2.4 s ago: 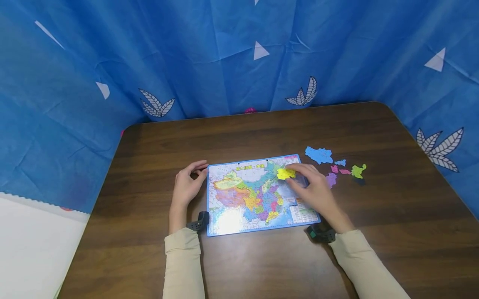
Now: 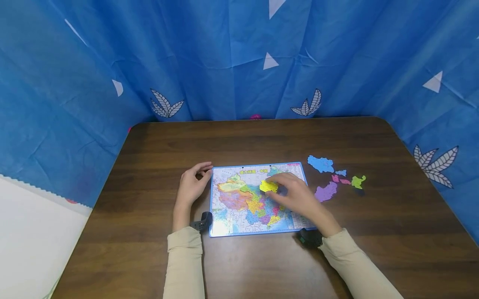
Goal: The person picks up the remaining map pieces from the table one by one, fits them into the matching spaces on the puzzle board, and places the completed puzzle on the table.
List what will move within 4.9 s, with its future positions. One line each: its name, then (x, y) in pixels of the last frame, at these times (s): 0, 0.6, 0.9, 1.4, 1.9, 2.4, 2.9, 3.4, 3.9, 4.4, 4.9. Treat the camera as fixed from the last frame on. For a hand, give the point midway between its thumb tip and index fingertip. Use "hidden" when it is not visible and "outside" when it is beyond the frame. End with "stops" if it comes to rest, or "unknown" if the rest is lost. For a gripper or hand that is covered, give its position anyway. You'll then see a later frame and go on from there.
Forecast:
yellow map puzzle piece: (269, 186) (256, 188) (251, 190) (246, 193) (245, 194) stops
right hand: (266, 190) (253, 193) (248, 195) (241, 196) (241, 197) (242, 200) (242, 201) (242, 201) (245, 199) stops

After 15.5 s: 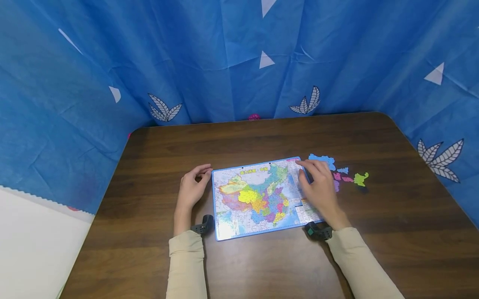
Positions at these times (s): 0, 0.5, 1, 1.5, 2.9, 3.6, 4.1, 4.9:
large blue map puzzle piece: (322, 161) (322, 161) (322, 161) (322, 161) (319, 164) (317, 161) (309, 164) (305, 166)
right hand: (299, 168) (304, 167) (302, 170) (310, 167) (313, 166) (310, 161) (303, 165) (298, 172)

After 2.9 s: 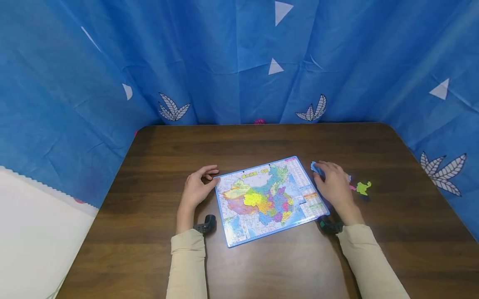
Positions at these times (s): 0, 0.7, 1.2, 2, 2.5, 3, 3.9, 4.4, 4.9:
large blue map puzzle piece: (323, 169) (320, 167) (313, 169) (309, 171) (306, 169) (306, 170) (300, 168) stops
right hand: (317, 171) (314, 166) (307, 170) (302, 176) (297, 181) stops

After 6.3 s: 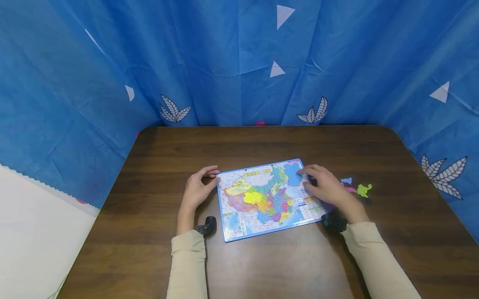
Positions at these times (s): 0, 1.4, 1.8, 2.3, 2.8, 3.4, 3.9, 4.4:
large blue map puzzle piece: (296, 174) (298, 178) (296, 177) (287, 168) (276, 167) (265, 172) (260, 174) (261, 175)
right hand: (302, 180) (304, 180) (302, 178) (294, 170) (282, 171) (271, 176) (268, 179) (267, 180)

